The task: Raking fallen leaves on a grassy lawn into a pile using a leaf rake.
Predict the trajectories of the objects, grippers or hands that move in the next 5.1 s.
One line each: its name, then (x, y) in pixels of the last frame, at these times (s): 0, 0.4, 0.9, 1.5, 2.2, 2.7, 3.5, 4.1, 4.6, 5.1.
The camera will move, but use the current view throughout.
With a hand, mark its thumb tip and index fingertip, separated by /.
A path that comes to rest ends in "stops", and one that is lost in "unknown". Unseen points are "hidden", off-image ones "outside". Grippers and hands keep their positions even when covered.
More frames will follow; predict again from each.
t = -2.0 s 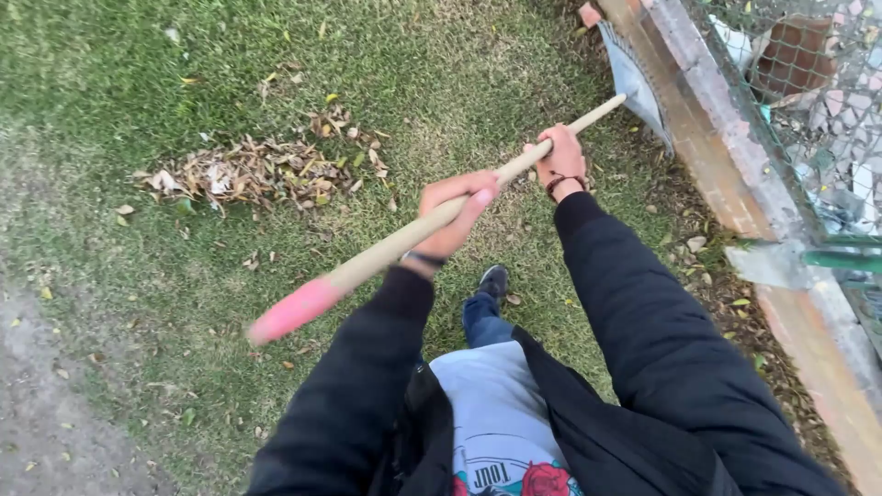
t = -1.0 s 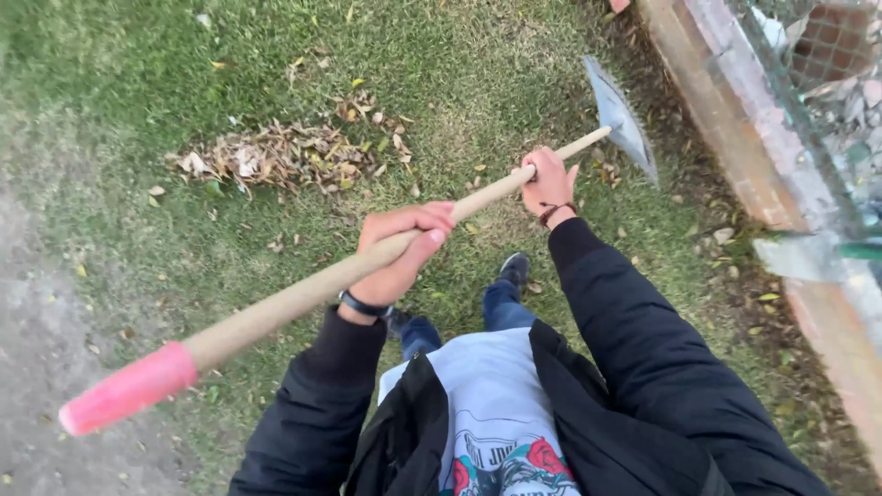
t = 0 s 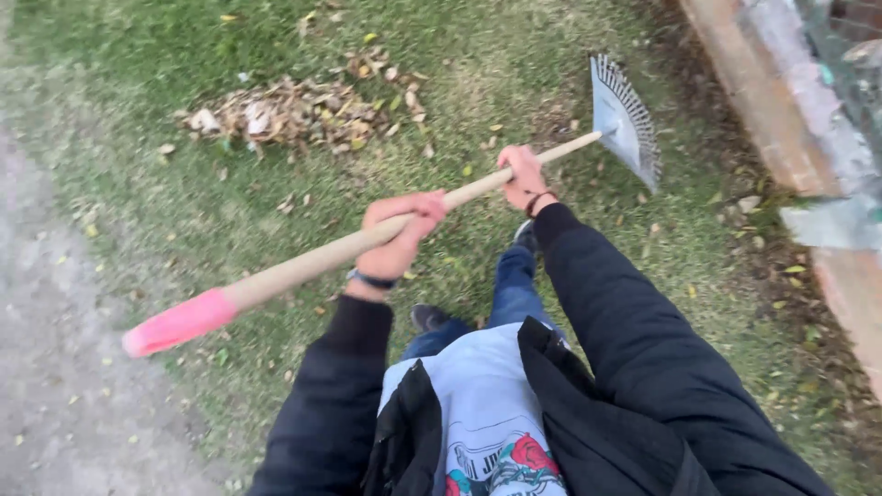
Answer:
leaf rake with pink-tipped wooden handle: (473, 190) (337, 304) (526, 261) (646, 223) (449, 383) (704, 329) (608, 428) (756, 400) (753, 421) (787, 479)
left hand: (437, 213)/(442, 218) (193, 420)/(207, 414) (483, 338)/(487, 340) (673, 266)/(655, 286) outside (741, 466)/(726, 474) outside outside outside outside
right hand: (510, 178)/(508, 166) (398, 264)/(396, 257) (563, 226)/(563, 224) (649, 199)/(656, 197) (500, 301)/(495, 304) (703, 271)/(700, 273) (604, 348)/(610, 350) (732, 331)/(733, 329) (704, 336)/(719, 338) (746, 364)/(746, 371)

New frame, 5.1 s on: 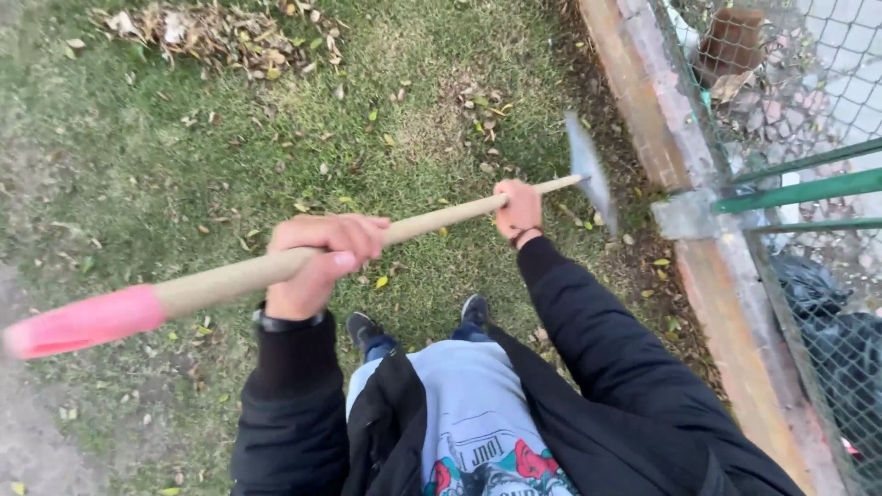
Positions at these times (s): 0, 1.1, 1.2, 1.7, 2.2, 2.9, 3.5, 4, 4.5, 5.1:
leaf rake with pink-tipped wooden handle: (455, 214) (235, 252) (191, 251) (397, 263) (496, 300) (150, 360) (424, 340) (439, 363) (206, 415) (444, 488)
left hand: (354, 260)/(349, 278) outside/(5, 316) outside (235, 321)/(247, 319) (454, 331)/(441, 346) outside (299, 409)/(308, 407) (389, 406)/(376, 417) outside outside
right hand: (501, 199)/(499, 203) (332, 233)/(328, 230) (302, 232)/(295, 232) (464, 248)/(465, 246) (512, 294)/(519, 283) (272, 318)/(260, 323) (489, 311)/(488, 313) (463, 342)/(472, 337) (318, 362)/(310, 365) (508, 403)/(505, 414)

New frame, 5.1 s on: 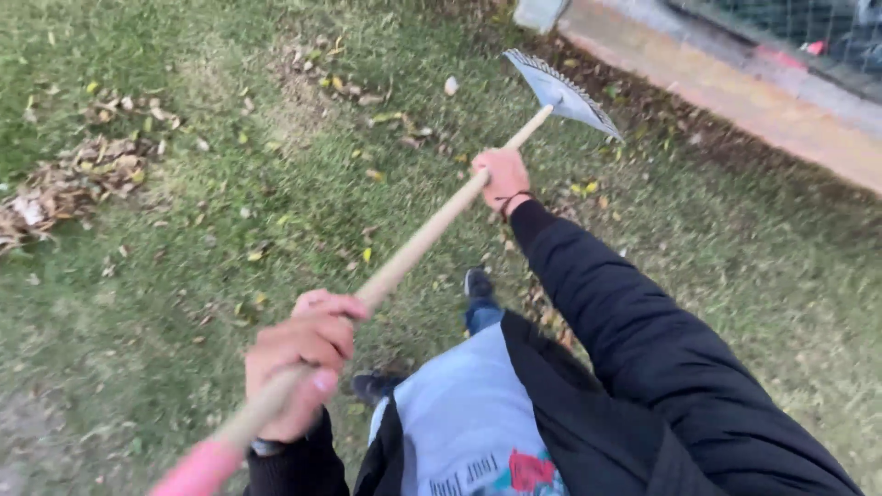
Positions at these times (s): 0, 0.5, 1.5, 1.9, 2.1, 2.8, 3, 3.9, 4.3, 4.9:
leaf rake with pink-tipped wooden handle: (444, 218) (556, 186) (517, 376) (717, 206) (729, 199) (729, 326) (758, 337) (813, 283) (814, 359) outside
bunch of dry fallen leaves: (572, 220) (572, 220) (682, 410) (557, 260) stops
left hand: (333, 380)/(342, 379) (575, 228)/(563, 248) outside (842, 290)/(814, 301) (859, 249)/(827, 268) outside outside outside outside outside
right hand: (480, 175)/(484, 183) (539, 177)/(551, 168) (512, 279)/(511, 290) (659, 180)/(663, 177) (659, 186)/(673, 179) (657, 261)/(656, 270) (679, 268)/(678, 276) (717, 236)/(724, 240) (717, 287)/(723, 295) (817, 335)/(825, 342)

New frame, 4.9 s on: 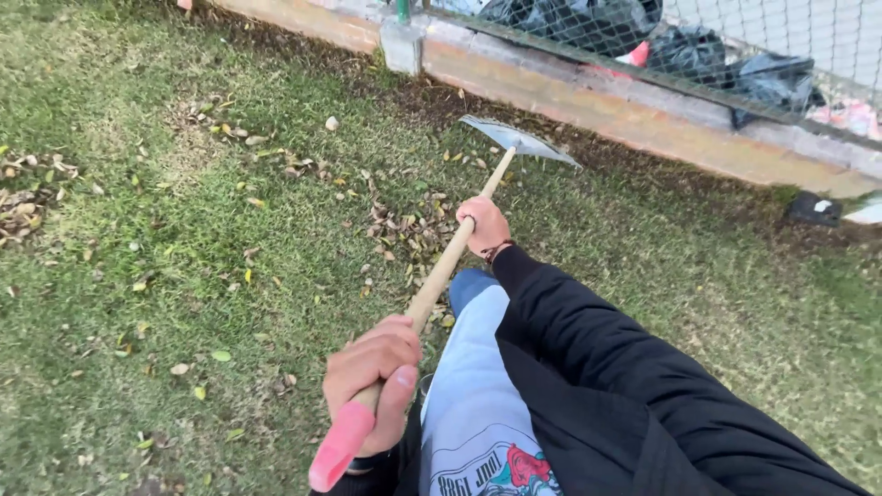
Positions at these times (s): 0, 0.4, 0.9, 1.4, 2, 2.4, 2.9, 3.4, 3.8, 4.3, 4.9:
leaf rake with pink-tipped wooden handle: (452, 252) (552, 181) (649, 105) (617, 159) (539, 326) (579, 300) (630, 201) (606, 250) (619, 384) (652, 321) (638, 239)
left hand: (413, 368)/(408, 391) (592, 213)/(585, 239) (767, 70)/(739, 102) (711, 158)/(703, 182) (623, 462)/(612, 482) (679, 451)/(659, 470) (703, 224)/(693, 249) (684, 295)/(677, 317) outside outside (735, 280)/(734, 308)
right hand: (475, 226)/(471, 227) (537, 178)/(534, 179) (603, 128)/(606, 129) (580, 167)/(583, 167) (519, 285)/(517, 288) (551, 262)/(548, 268) (592, 188)/(597, 190) (566, 235)/(573, 227) (570, 317)/(571, 321) (604, 265)/(603, 267) (593, 220)/(599, 214)

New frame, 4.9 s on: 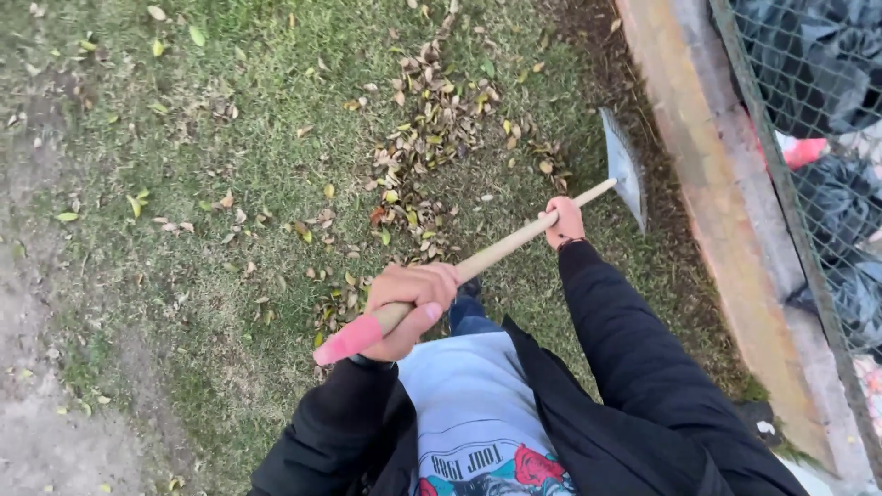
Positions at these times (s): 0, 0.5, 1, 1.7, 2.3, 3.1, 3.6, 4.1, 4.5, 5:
leaf rake with pink-tipped wooden handle: (517, 240) (344, 364) (211, 461) (388, 265) (184, 315) (24, 416) (247, 362) (65, 426) outside outside
bunch of dry fallen leaves: (420, 172) (420, 172) (420, 172) (420, 172) (420, 172) (420, 172) (420, 172) (118, 357) outside (338, 225)
left hand: (444, 303)/(421, 331) outside outside (238, 346)/(236, 368) outside outside outside outside outside outside
right hand: (542, 213)/(551, 212) (421, 297)/(417, 294) (345, 343)/(339, 341) (449, 239)/(453, 232) (311, 270)/(315, 276) (244, 312)/(230, 320) (336, 303)/(341, 302) (222, 329)/(229, 332) (9, 420)/(6, 430) (107, 418)/(104, 429)

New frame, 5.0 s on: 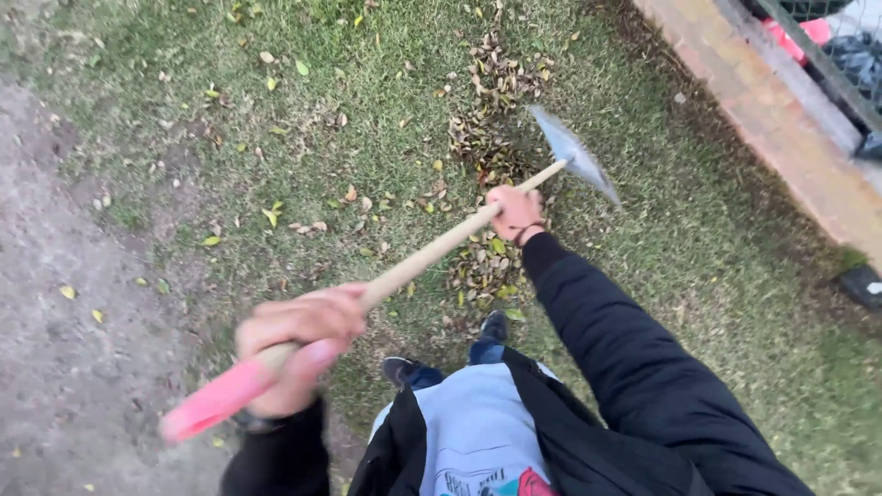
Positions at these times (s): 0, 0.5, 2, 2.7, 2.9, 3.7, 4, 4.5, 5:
leaf rake with pink-tipped wooden handle: (448, 241) (556, 201) (385, 247) (336, 76) outside (139, 32) (152, 31) outside outside
bunch of dry fallen leaves: (485, 158) (485, 158) (485, 158) (447, 120) (416, 101) (319, 65) (312, 49) outside (290, 11)
left hand: (334, 348)/(348, 351) (554, 230)/(541, 253) (209, 241)/(209, 255) outside outside outside outside outside outside
right hand: (489, 209)/(493, 215) (556, 194)/(568, 184) (454, 256)/(455, 254) (417, 146)/(419, 148) (349, 90)/(352, 88) (242, 120)/(251, 138) (267, 138)/(269, 142) outside (226, 65)/(218, 70)

